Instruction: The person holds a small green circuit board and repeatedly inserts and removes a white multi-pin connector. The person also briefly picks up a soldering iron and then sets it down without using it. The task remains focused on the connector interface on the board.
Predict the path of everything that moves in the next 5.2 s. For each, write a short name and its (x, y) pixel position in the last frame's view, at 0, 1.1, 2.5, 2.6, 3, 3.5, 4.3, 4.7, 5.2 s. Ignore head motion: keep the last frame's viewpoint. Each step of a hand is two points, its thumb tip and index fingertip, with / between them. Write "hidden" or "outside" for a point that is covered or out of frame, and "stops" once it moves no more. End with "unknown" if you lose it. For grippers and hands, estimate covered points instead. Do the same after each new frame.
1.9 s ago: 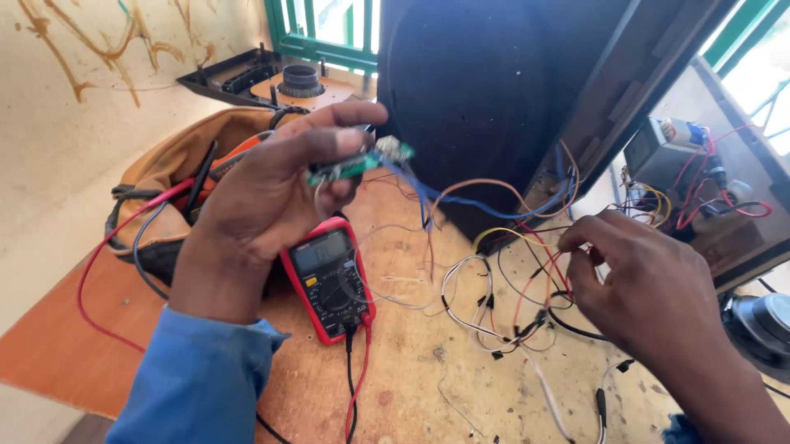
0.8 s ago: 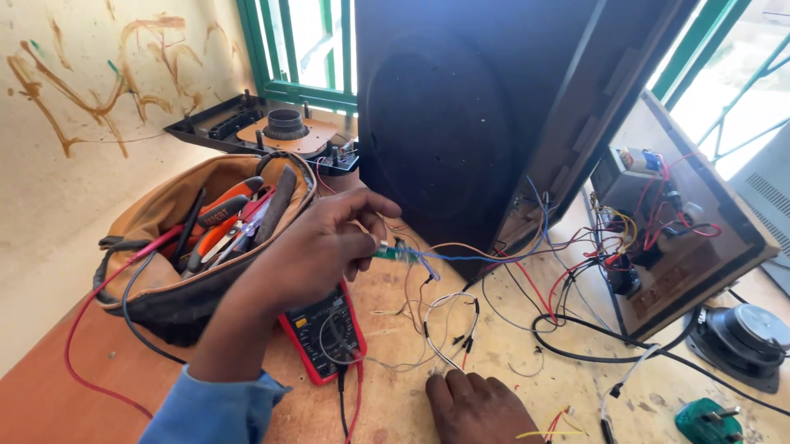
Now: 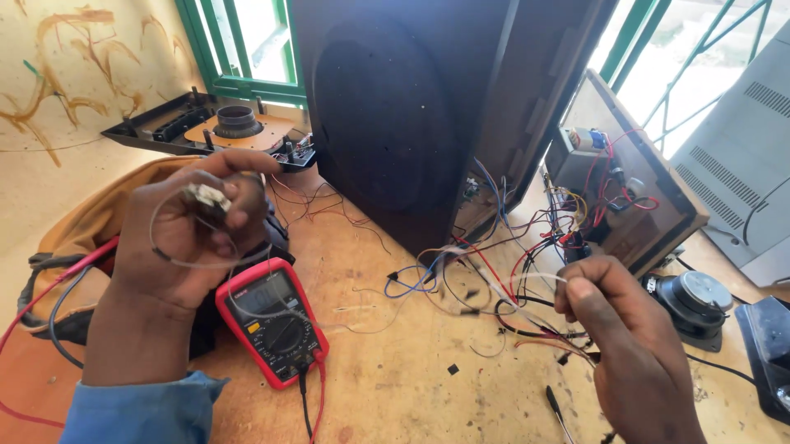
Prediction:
small green circuit board: (207, 200) (435, 374) (437, 257) (445, 253) (453, 258) (424, 236) (441, 252) (447, 256) (446, 257)
multicolored wire harness with white plug: (525, 318) (505, 371) (456, 372) (456, 372) (456, 372) (453, 360) (482, 327) stops
left hand: (218, 181)/(272, 169) (448, 350)/(459, 355) (435, 267)/(443, 232) (440, 266)/(451, 246) (442, 271)/(451, 261) (426, 258)/(422, 247) (442, 271)/(434, 266) (455, 280)/(449, 259) (451, 289)/(457, 258)
right hand: (583, 282)/(565, 303) outside/(721, 262) (462, 274)/(455, 256) (470, 271)/(462, 254) (506, 278)/(491, 281) (507, 343)/(492, 350) (494, 277)/(494, 268) (499, 264)/(499, 263) (493, 271)/(492, 272)

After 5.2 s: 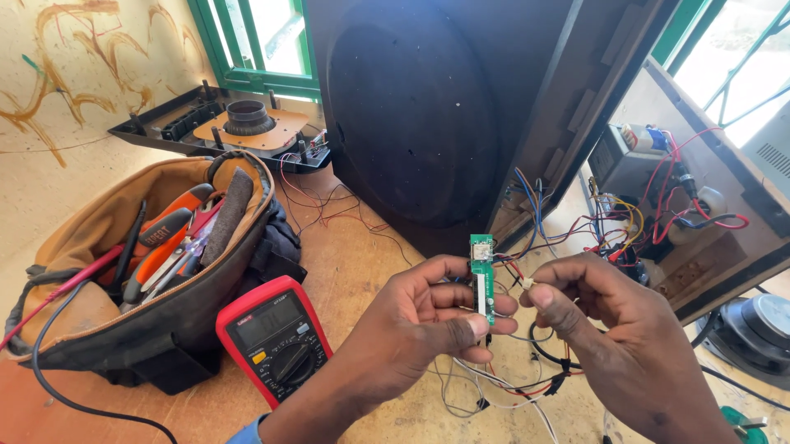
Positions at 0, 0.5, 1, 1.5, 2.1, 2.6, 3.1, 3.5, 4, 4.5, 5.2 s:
small green circuit board: (481, 281) (485, 288) (486, 294) (494, 303) (499, 298) (498, 292) (493, 304) (494, 314) (473, 321) (486, 325) (498, 334)
multicolored wire harness with white plug: (533, 376) (529, 379) (538, 378) (539, 382) (545, 387) (547, 391) (546, 387) (529, 388) (527, 397) (568, 344) (569, 361)
left hand: (488, 322)/(494, 281) (481, 300)/(481, 283) (482, 309)/(498, 282) (488, 318)/(500, 289) (495, 312)/(503, 287) (489, 296)/(494, 283) (491, 300)/(500, 309) (469, 295)/(444, 338) (480, 316)/(489, 328) (473, 339)/(473, 316) (481, 339)/(491, 308)
right hand: (536, 297)/(532, 295) (528, 306)/(526, 308) (550, 288)/(533, 274) (531, 327)/(522, 291) (540, 314)/(529, 288) (549, 305)/(535, 298) (532, 313)/(521, 308) (534, 313)/(526, 301) (533, 323)/(530, 318) (539, 342)/(535, 299) (528, 354)/(543, 304)

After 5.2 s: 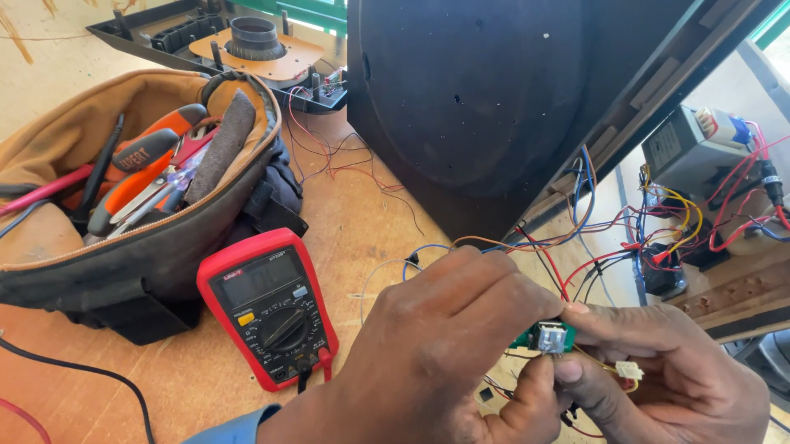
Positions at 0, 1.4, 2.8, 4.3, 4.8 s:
small green circuit board: (538, 337) (518, 318) outside (616, 394) (539, 396)
multicolored wire harness with white plug: (611, 376) (565, 405) (485, 289) stops
left hand: (537, 350)/(555, 312) (546, 338)/(535, 317) outside (636, 409)/(645, 399) (579, 402)/(570, 374)
right hand: (559, 359)/(585, 305) (544, 342)/(552, 297) outside outside outside/(643, 387)

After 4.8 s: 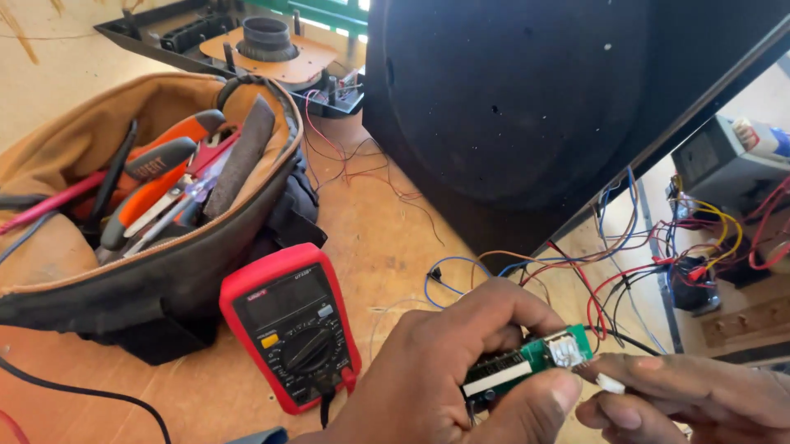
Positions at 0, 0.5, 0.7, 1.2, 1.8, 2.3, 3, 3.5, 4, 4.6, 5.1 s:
small green circuit board: (526, 366) (501, 349) (497, 350) (490, 343) (515, 317) (525, 329) (518, 330) (517, 329) (519, 334) (520, 342) (520, 349)
small white multi-pin connector: (610, 384) (585, 363) (586, 353) (552, 343) (568, 339) (580, 362) (573, 365) (572, 366) (569, 373) (568, 382) (560, 387)
left hand: (565, 370)/(557, 343) (528, 351)/(532, 322) (515, 352)/(528, 310) (499, 365)/(514, 329) (536, 342)/(540, 331) (543, 349)/(538, 332) (543, 343)/(546, 320) (544, 339)/(545, 314) (542, 339)/(543, 319) (542, 351)/(541, 335) (539, 362)/(539, 344)
right hand: (639, 431)/(630, 355) (608, 376)/(578, 346) (610, 355)/(577, 335) (565, 358)/(559, 327) (587, 348)/(584, 319) (610, 363)/(583, 340) (593, 361)/(564, 341) (594, 362)/(564, 343) (592, 368)/(565, 348) (593, 376)/(565, 355) (581, 381)/(556, 372)

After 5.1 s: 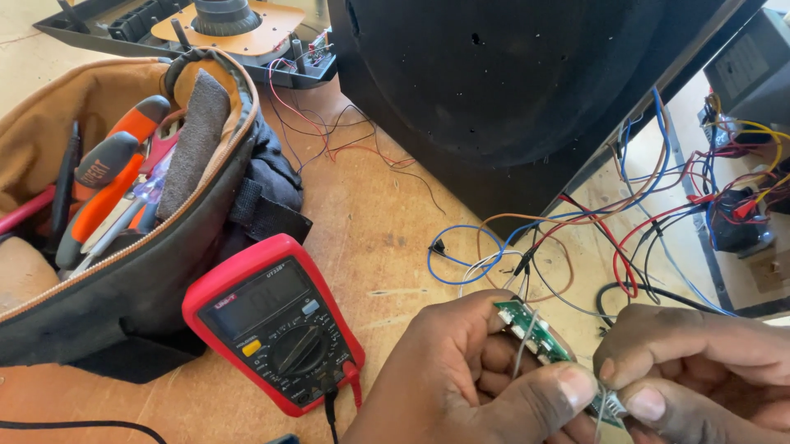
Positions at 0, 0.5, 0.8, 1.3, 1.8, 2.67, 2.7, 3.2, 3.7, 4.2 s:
small green circuit board: (562, 361) (547, 334) (547, 339) (550, 342) (549, 346) (552, 347) (551, 347) (569, 361) stops
small white multi-pin connector: (614, 405) (608, 366) (613, 367) (612, 370) (612, 373) (617, 371) (616, 370) (638, 386) (644, 381) (634, 380)
left hand: (587, 380)/(585, 352) (577, 346)/(572, 317) (584, 349)/(564, 341) (588, 354)/(567, 346) (585, 361)/(564, 348) (586, 364)/(566, 357) (587, 365)/(565, 357) (606, 377)/(575, 364) (605, 376)/(571, 364) (604, 385)/(579, 367)
right hand: (641, 400)/(607, 384) (628, 420)/(610, 335) (625, 408)/(601, 349) (626, 408)/(615, 347) (620, 407)/(615, 357) (633, 411)/(628, 358) (634, 412)/(628, 356) (681, 390)/(633, 365) (680, 383)/(630, 363) (666, 389)/(610, 361)

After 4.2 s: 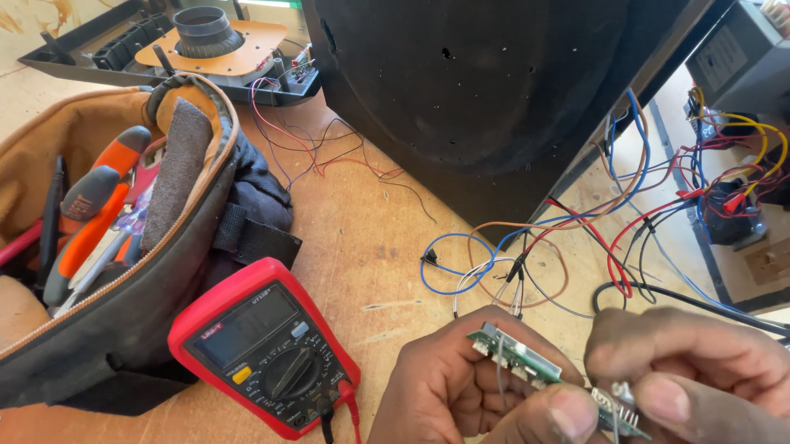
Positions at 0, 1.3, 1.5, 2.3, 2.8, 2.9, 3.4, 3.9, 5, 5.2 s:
small green circuit board: (555, 380) (545, 395) (549, 398) (548, 396) (543, 392) (543, 392) (543, 391) (540, 377) (535, 368) (535, 368)
small white multi-pin connector: (623, 391) (605, 435) (610, 438) (607, 436) (603, 429) (601, 428) (599, 427) (606, 392) (597, 395) (598, 395)
left hand: (588, 402)/(566, 381) (589, 423)/(568, 417) (589, 427)/(572, 416) (583, 425)/(578, 417) (572, 418)/(571, 410) (572, 417)/(568, 408) (572, 414)/(569, 407) (569, 392)/(558, 384) (560, 378)/(556, 381) (563, 380)/(556, 377)
right hand: (656, 399)/(600, 371) outside/(597, 405) (623, 439)/(591, 410) (612, 439)/(586, 409) (618, 439)/(583, 401) (620, 441)/(585, 400) (618, 443)/(582, 397) (643, 407)/(592, 363) (628, 398)/(578, 375) (630, 403)/(578, 372)

